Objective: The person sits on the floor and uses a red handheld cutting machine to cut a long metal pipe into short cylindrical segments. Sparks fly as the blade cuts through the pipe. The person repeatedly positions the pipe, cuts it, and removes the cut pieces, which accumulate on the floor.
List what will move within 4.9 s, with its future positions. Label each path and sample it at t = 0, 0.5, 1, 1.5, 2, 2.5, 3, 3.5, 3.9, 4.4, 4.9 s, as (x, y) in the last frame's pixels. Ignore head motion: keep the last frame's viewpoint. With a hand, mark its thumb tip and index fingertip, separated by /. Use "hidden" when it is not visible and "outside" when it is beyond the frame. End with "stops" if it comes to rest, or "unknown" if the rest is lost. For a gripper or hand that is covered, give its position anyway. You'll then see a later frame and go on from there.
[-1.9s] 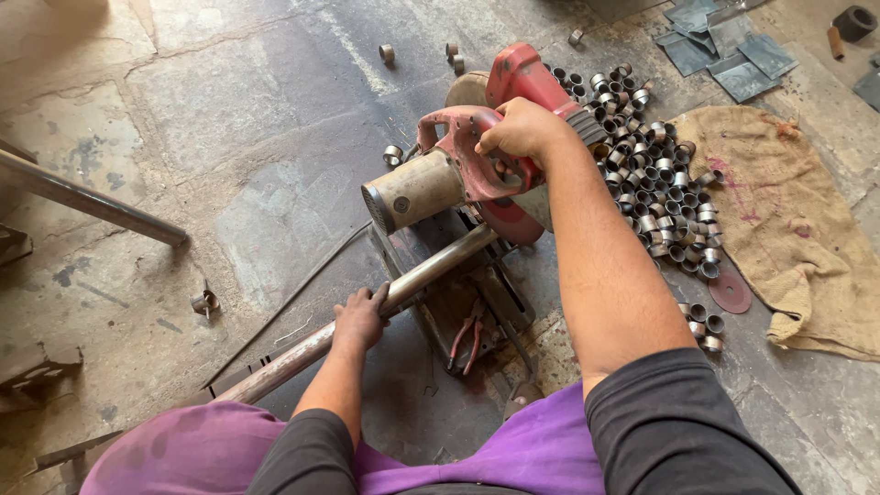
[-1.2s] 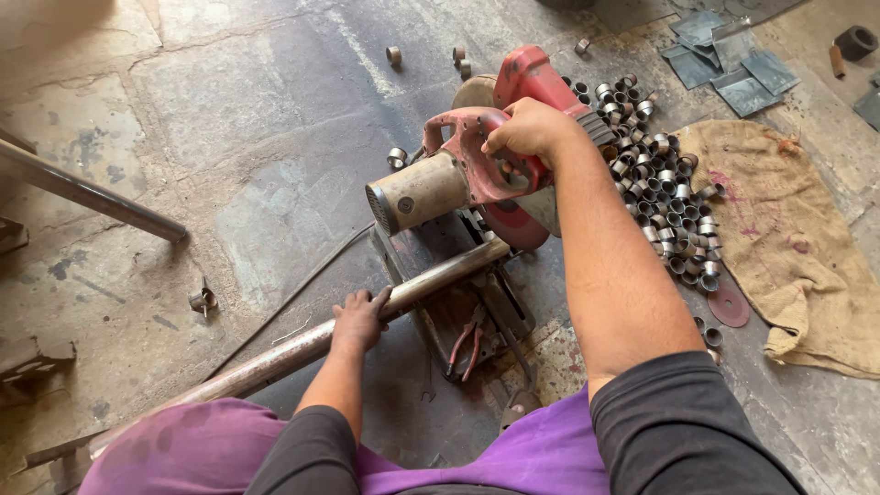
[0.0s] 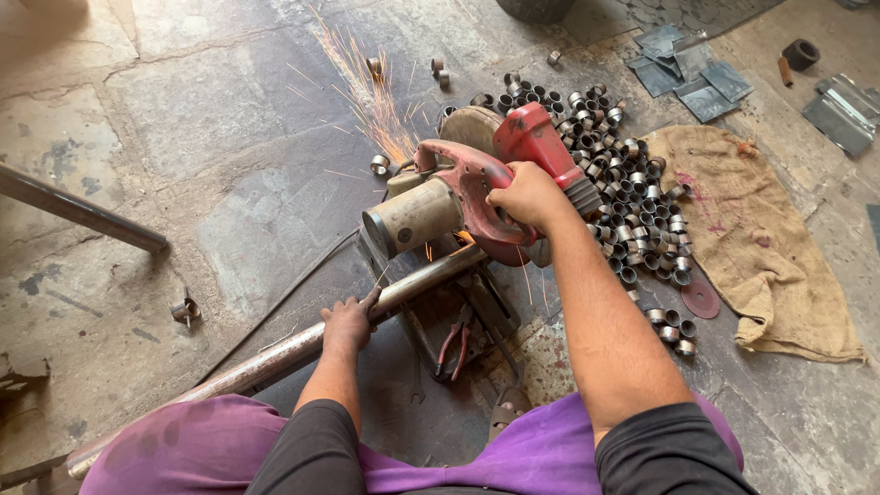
red cutting machine: (470, 190) (473, 189) (474, 190) (474, 191) (476, 193) (479, 198) (479, 201) (480, 204) (481, 208) stops
left hand: (368, 327)/(380, 289) (371, 328)/(379, 287) (367, 324)/(372, 293) (366, 324)/(374, 297) (364, 322)/(375, 293) (357, 329)/(360, 305) stops
right hand: (493, 201)/(492, 190) (495, 201)/(497, 186) (496, 203)/(498, 189) (496, 205)/(497, 189) (496, 211)/(500, 196) (497, 220)/(501, 202) (500, 225)/(503, 202) (500, 231)/(503, 207) (500, 237)/(505, 212) (504, 244)/(508, 218) (505, 248)/(510, 221)

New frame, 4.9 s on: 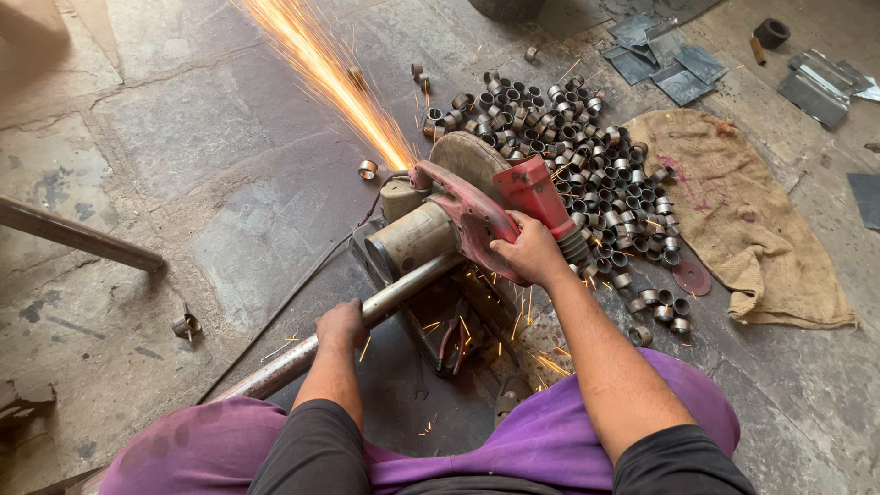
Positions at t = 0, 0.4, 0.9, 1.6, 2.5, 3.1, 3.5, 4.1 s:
red cutting machine: (469, 212) (470, 212) (472, 216) (451, 162) (447, 164) (453, 177) stops
left hand: (359, 331)/(358, 309) (365, 335)/(360, 309) (367, 335)/(360, 309) (342, 340)/(345, 314) (362, 317)/(347, 306) stops
right hand: (494, 246)/(497, 219) (494, 245)/(496, 220) (498, 250)/(501, 224) (460, 154)/(464, 150) (462, 158)/(465, 157) (471, 179)/(473, 169) stops

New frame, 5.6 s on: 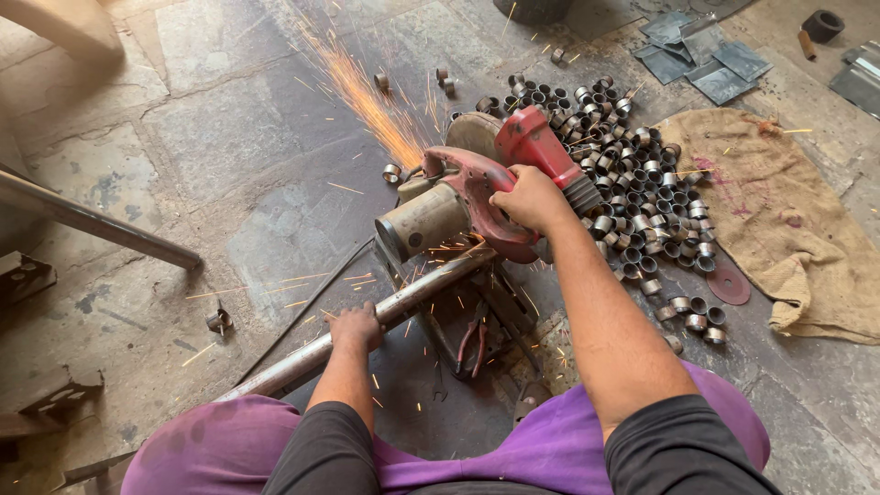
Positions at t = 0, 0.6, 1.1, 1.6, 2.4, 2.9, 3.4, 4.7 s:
red cutting machine: (478, 193) (476, 196) (478, 199) (482, 202) (483, 208) (485, 213) (485, 214) (490, 225)
right hand: (494, 202)/(499, 189) (495, 208)/(501, 196) (496, 214)/(502, 196) (497, 220)/(504, 200) (500, 230)/(510, 206) (504, 238)/(513, 214) (506, 241)/(515, 217) (512, 246)/(520, 220)

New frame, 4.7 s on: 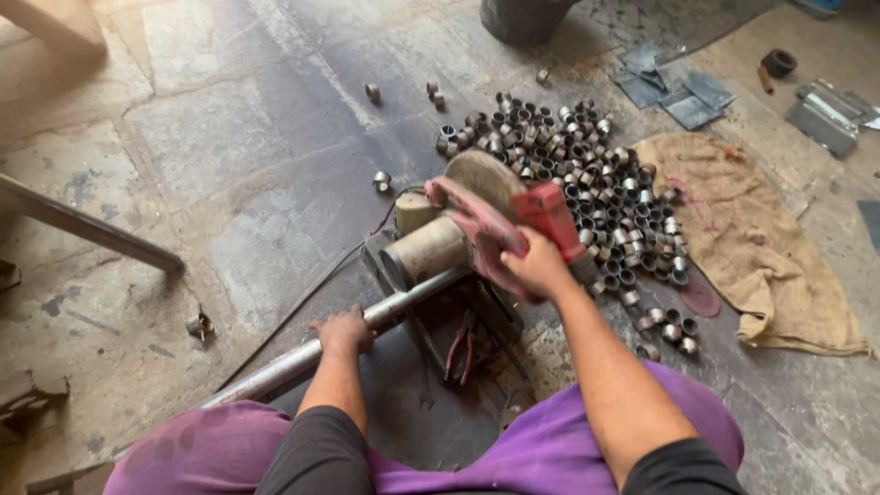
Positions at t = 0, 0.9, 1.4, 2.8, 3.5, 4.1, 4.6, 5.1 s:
red cutting machine: (481, 231) (464, 173) (468, 182) (471, 189) (472, 190) (472, 192) stops
left hand: (374, 334)/(357, 309) (361, 330)/(363, 313) (361, 324)/(364, 312) (359, 327)/(363, 312) (360, 316)/(363, 311) (361, 327)/(364, 312) (363, 330)/(363, 313) (369, 329)/(363, 312)
right hand: (503, 252)/(510, 227) (472, 164)/(477, 162) (483, 182)/(485, 183) (486, 197)/(490, 184) (486, 199)/(492, 189) (488, 201)/(494, 190) (489, 206)/(495, 196) (490, 211)/(494, 196)

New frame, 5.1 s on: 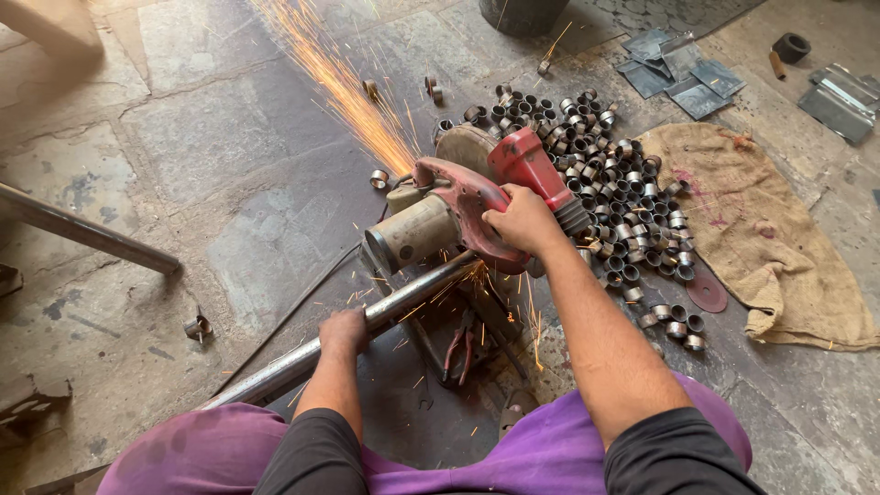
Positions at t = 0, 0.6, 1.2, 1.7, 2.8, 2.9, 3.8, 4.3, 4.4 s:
red cutting machine: (469, 203) (469, 208) (472, 213) (473, 216) (478, 222) (478, 223) (481, 231) (469, 184) (467, 178)
right hand: (486, 217)/(491, 201) (488, 224)/(494, 205) (491, 232)/(497, 213) (494, 239)/(500, 218) (498, 249)/(504, 227) (499, 250)/(505, 227) (503, 261)/(511, 235) (480, 183)/(481, 179) (476, 173)/(476, 171)

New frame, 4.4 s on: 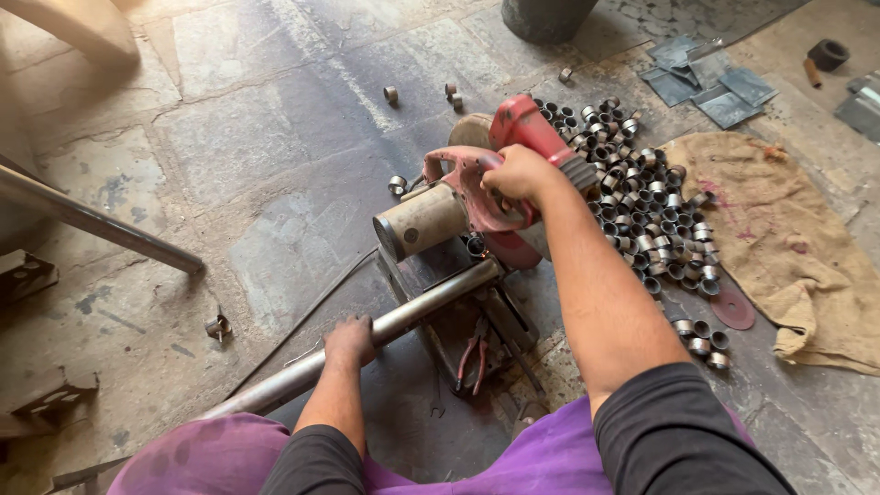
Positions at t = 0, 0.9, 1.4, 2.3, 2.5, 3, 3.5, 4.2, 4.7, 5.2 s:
red cutting machine: (477, 190) (459, 161) (454, 165) (457, 169) (453, 167) (456, 171) (457, 173) (459, 176) (456, 176) (462, 195)
long metal pipe: (312, 366) (286, 353) (319, 362) (315, 353) (322, 348) (318, 334) (310, 363) (319, 362) (315, 357) (316, 355)
left hand: (368, 345)/(368, 325) (336, 333)/(347, 301) (398, 307)/(409, 279) (375, 302)/(387, 276) (401, 289)/(406, 258) (360, 320)/(378, 287) (359, 350)/(365, 313) (374, 343)/(367, 324) stops
right hand: (486, 185)/(487, 183) (456, 137)/(467, 139) (456, 137)/(468, 140) (459, 144)/(469, 147) (460, 145)/(467, 146) (458, 148)/(471, 147) (462, 150)/(471, 152) (466, 154)/(470, 155) (465, 158)/(476, 161) (480, 194)/(482, 192)

